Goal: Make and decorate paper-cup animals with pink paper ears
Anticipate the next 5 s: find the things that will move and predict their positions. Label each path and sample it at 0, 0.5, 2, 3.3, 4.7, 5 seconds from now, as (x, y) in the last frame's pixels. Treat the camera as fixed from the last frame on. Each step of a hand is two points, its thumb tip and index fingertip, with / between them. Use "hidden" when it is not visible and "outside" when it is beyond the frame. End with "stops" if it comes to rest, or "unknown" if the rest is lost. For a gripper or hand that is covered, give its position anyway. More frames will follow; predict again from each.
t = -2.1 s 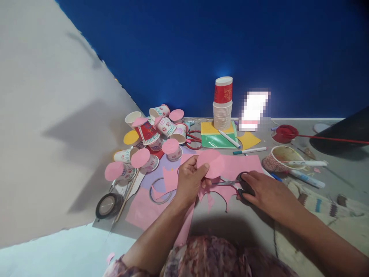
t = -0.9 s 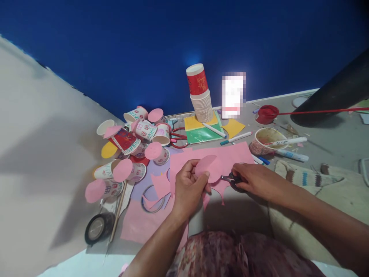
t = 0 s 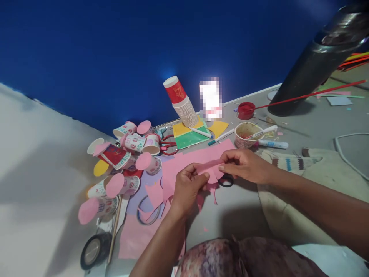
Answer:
pink paper circle: (211, 171) (211, 170) (215, 184) (213, 178) (211, 181) (215, 181)
left hand: (213, 173)/(206, 171) (212, 176)/(210, 183) (216, 182)/(217, 188) (218, 179)/(210, 178) (208, 174)/(202, 175) (211, 175)/(205, 180)
right hand: (217, 171)/(223, 171) (216, 166)/(226, 172) (215, 176)/(219, 181) (214, 172)/(220, 176) stops

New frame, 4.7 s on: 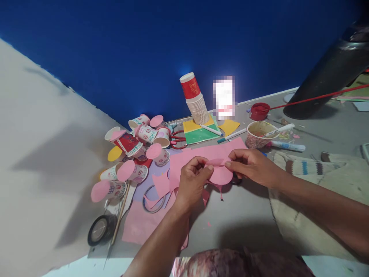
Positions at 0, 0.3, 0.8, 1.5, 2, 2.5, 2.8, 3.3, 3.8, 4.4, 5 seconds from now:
pink paper circle: (220, 173) (224, 174) (224, 178) (226, 182) (226, 182) (227, 180) (224, 179) (225, 175) (229, 177) (215, 168) (217, 168)
white and blue glue stick: (289, 145) (289, 145) (289, 145) (289, 145) (289, 145) (289, 145) (289, 145) (289, 145) (298, 134) (239, 159) (232, 162)
left hand: (217, 166)/(210, 167) (220, 167)/(213, 172) (219, 169)/(219, 172) (223, 172)/(220, 176) (222, 172)/(218, 179) (221, 172)/(217, 176) (223, 171)/(217, 171) (220, 166)/(209, 165) (224, 170)/(217, 174) (213, 164)/(210, 167) (218, 167)/(210, 156)
right hand: (222, 166)/(231, 171) (225, 162)/(229, 170) (224, 166)/(228, 176) (224, 173)/(233, 179) (223, 173)/(231, 179) (225, 172)/(232, 178) (224, 170)/(229, 175) (298, 107)/(308, 117) (297, 136)/(309, 133) (242, 163)/(241, 166) (235, 164)/(235, 165)

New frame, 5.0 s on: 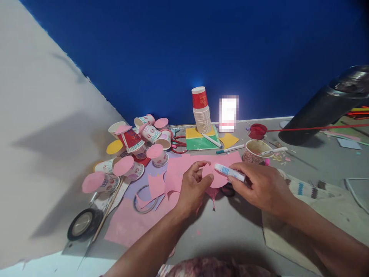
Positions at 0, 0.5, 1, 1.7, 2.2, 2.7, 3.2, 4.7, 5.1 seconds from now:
pink paper circle: (215, 176) (215, 182) (215, 182) (217, 186) (218, 185) (216, 186) (214, 182) (220, 174) (219, 176)
white and blue glue stick: (229, 172) (225, 177) (226, 176) (225, 175) (232, 169) (226, 179) (233, 169) (240, 163) (238, 167)
left hand: (216, 176)/(209, 164) (216, 177)/(216, 166) (220, 183)/(221, 168) (218, 180)/(219, 171) (219, 181)/(217, 171) (217, 178)/(214, 167) (213, 176)/(208, 164) (213, 174)/(210, 175) (211, 173)/(213, 176)
right hand: (232, 175)/(232, 176) (225, 178)/(223, 174) (224, 177)/(224, 175) (222, 177)/(222, 174) (232, 171)/(228, 166) (224, 179)/(224, 178) (231, 169)/(228, 167) (225, 166)/(230, 173) (224, 168)/(230, 176)

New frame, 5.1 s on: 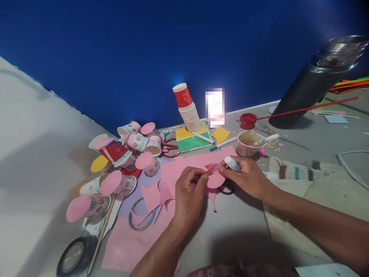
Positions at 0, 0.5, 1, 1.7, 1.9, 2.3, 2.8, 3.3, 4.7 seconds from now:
pink paper circle: (214, 176) (215, 180) (214, 183) (221, 193) (222, 194) (215, 186) (215, 189) (216, 188) (212, 175)
white and blue glue stick: (232, 164) (231, 166) (230, 168) (230, 173) (230, 173) (232, 167) (230, 171) (228, 173) (237, 162)
left hand: (205, 175)/(208, 177) (208, 175)/(205, 167) (208, 176)/(205, 179) (215, 180)/(212, 188) (217, 184)/(218, 186) (208, 178)/(207, 186) (212, 179)/(211, 183) (211, 178)/(207, 165) (215, 179)/(217, 180)
right hand: (219, 167)/(225, 174) (218, 170)/(226, 178) (218, 174)/(231, 180) (218, 178)/(222, 185) (220, 179)/(223, 186) (217, 174)/(222, 180) (217, 176)/(229, 184) (218, 179)/(230, 184) (218, 171)/(228, 178)

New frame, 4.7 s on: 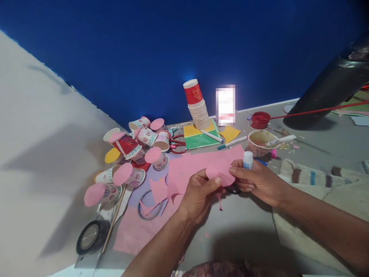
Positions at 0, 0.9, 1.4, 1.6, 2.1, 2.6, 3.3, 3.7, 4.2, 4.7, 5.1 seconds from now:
pink paper circle: (221, 172) (228, 159) (214, 171) (219, 174) (219, 175) (223, 172) (221, 172) (224, 182) (221, 176) (221, 174) (223, 170)
white and blue glue stick: (248, 162) (253, 168) (231, 172) (229, 175) (229, 176) (232, 169) (230, 174) (228, 176) (238, 169) (231, 177) (234, 170)
left hand: (225, 177)/(225, 178) (200, 160)/(210, 161) (198, 158)/(214, 162) (203, 162)/(220, 163) (204, 167)/(217, 160) (210, 165)/(219, 161) (217, 177)/(216, 187) (221, 182)/(214, 189) (219, 177)/(213, 186) (214, 170)/(213, 182) (223, 175)/(226, 164)
right hand: (227, 169)/(237, 177) (231, 167)/(236, 171) (228, 172)/(225, 169) (224, 177)/(222, 174) (222, 179)/(220, 173) (227, 167)/(223, 168) (223, 173)/(222, 172) (224, 176)/(220, 175) (231, 170)/(227, 166) (225, 178)/(223, 176) (226, 170)/(224, 168)

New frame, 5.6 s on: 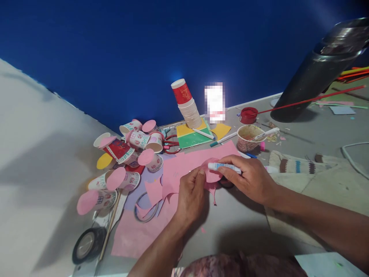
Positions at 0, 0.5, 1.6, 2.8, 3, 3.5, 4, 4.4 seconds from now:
pink paper circle: (212, 171) (213, 177) (213, 176) (207, 176) (208, 178) (211, 180) (214, 170) (214, 171)
left hand: (205, 169)/(205, 187) (210, 172)/(219, 170) (213, 170)/(214, 166) (202, 169)/(205, 172) (205, 170)/(210, 171) (211, 168)/(217, 181) (219, 175)/(215, 161) (214, 172)/(222, 171)
right hand: (217, 167)/(214, 166) (214, 172)/(212, 165) (217, 165)/(220, 167) (221, 165)/(218, 166) (217, 172)/(215, 167) (214, 177)/(214, 170) (218, 162)/(216, 165) (217, 166)/(214, 166)

